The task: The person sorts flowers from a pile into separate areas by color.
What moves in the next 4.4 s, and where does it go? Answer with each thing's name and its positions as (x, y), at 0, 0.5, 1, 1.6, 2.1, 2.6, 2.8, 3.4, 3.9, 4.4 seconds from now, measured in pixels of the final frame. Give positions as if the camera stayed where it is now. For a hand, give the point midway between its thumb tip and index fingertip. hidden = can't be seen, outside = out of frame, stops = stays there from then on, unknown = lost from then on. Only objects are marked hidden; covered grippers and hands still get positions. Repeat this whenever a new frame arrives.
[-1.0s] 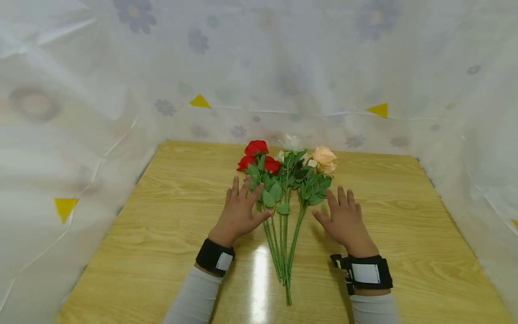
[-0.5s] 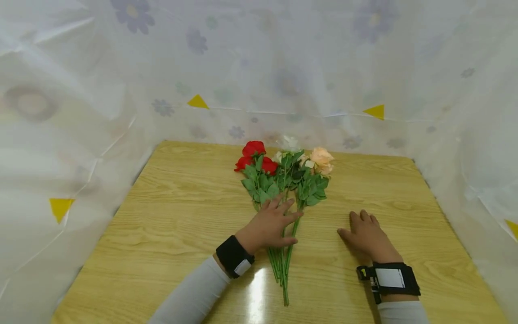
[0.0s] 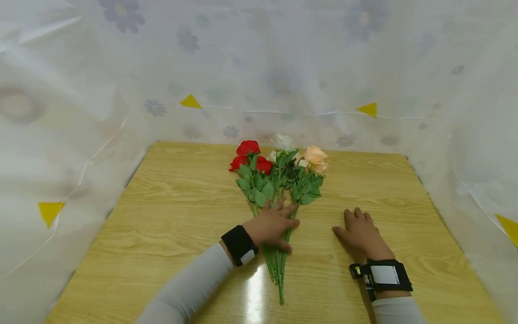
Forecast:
bunch of mixed roses: (277, 187) (279, 187) (287, 186) (329, 190) (363, 194) (403, 197) stops
peach rose: hidden hidden hidden hidden hidden hidden hidden hidden (302, 183) (313, 174)
large red rose: (252, 180) (255, 182) (262, 181) (288, 185) (307, 187) (328, 192) stops
left hand: (299, 237) (296, 233) (295, 230) (299, 230) (299, 230) (308, 221) (308, 205) (295, 199) (296, 198) (312, 188)
right hand: (343, 219) (346, 219) (372, 230) (427, 238) (455, 248) unknown

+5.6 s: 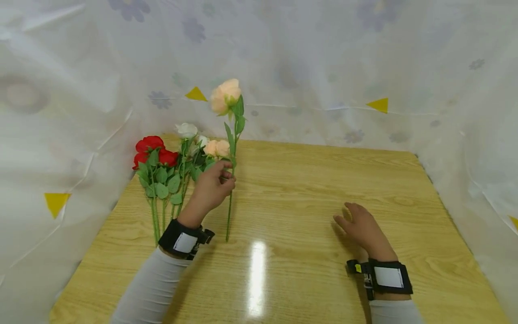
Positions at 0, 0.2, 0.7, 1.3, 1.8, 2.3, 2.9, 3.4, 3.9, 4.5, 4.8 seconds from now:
peach rose: (234, 153) (242, 153) (257, 154) (265, 157) (342, 166) (423, 182) (421, 203) stops
large red rose: (153, 184) (153, 184) (153, 184) (153, 184) (153, 184) (153, 184) (153, 184) (150, 184) (149, 186) (142, 182) (155, 166)
left hand: (236, 173) (245, 171) (264, 175) (272, 175) (232, 185) (181, 195) (175, 200) (159, 206) (152, 212) (145, 200) (161, 189)
right hand: (340, 211) (315, 203) (269, 211) (276, 213) (354, 211) (438, 229) (444, 241) (444, 240) (431, 228) (420, 226) (403, 223)

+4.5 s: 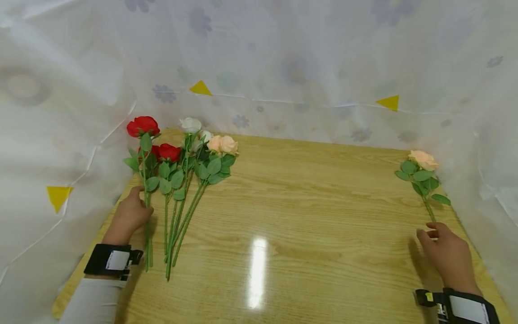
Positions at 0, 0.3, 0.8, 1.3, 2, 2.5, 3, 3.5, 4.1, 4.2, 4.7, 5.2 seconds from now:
large red rose: (146, 178) (160, 163) (197, 150) (231, 145) (256, 149) (280, 159) (370, 175) (386, 193) (384, 195) stops
left hand: (149, 196) (165, 186) (203, 174) (240, 167) (268, 174) (261, 175) (187, 170) (178, 177) (181, 183) (183, 187) (188, 199) (186, 195)
right hand: (426, 228) (409, 224) (369, 213) (298, 216) (275, 221) (298, 221) (386, 230) (414, 250) (401, 248) (401, 243) (346, 211) (311, 217)

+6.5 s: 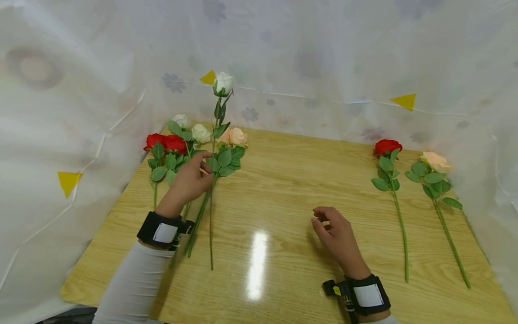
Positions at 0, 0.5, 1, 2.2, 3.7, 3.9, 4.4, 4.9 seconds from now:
white rose with dark leaves: (213, 157) (258, 147) (270, 158) (345, 195) stops
peach rose: (218, 174) (218, 174) (218, 174) (218, 174) (210, 178) (207, 176) (216, 163) (242, 149)
left hand: (215, 165) (265, 163) (274, 166) (180, 177) (203, 193) (205, 184) (219, 171) (249, 167)
right hand: (315, 215) (281, 215) (282, 216) (349, 233) (345, 233) (345, 233) (345, 227) (305, 207)

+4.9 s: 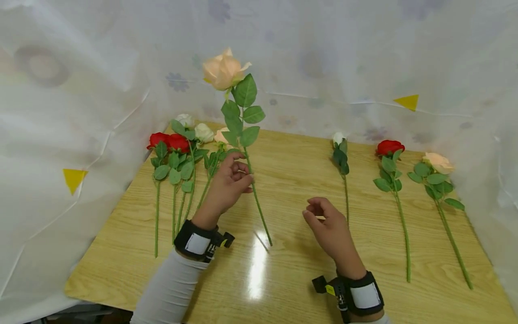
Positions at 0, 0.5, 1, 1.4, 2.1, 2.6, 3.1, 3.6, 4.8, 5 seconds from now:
peach rose: (245, 148) (264, 152) (284, 157) (360, 149) (460, 182) (452, 201) (449, 204) stops
peach rose: (208, 181) (208, 181) (208, 181) (208, 181) (208, 181) (208, 181) (211, 178) (211, 179) (268, 177) (277, 182)
left hand: (252, 166) (274, 170) (276, 169) (232, 170) (184, 178) (209, 183) (205, 189) (206, 183) (269, 191) (279, 196)
right hand: (308, 206) (280, 213) (295, 211) (363, 202) (479, 232) (473, 251) (474, 250) unknown

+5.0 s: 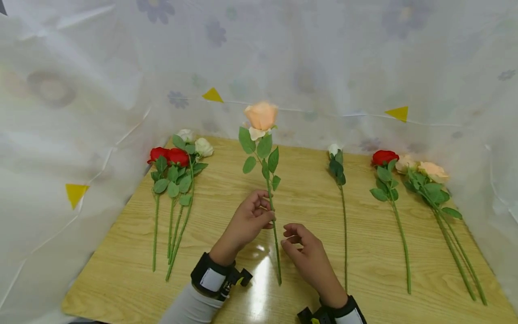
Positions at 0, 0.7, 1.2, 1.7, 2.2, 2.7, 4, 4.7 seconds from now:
peach rose: (270, 189) (285, 185) (402, 181) (456, 202) (457, 213) stops
red rose: (173, 193) (173, 193) (173, 193) (173, 193) (173, 186) (172, 185) (209, 166) (246, 153)
left hand: (275, 205) (273, 201) (186, 181) (168, 196) (172, 204) (171, 209) (208, 187) (247, 176)
right hand: (286, 234) (295, 234) (409, 223) (484, 250) (488, 267) unknown

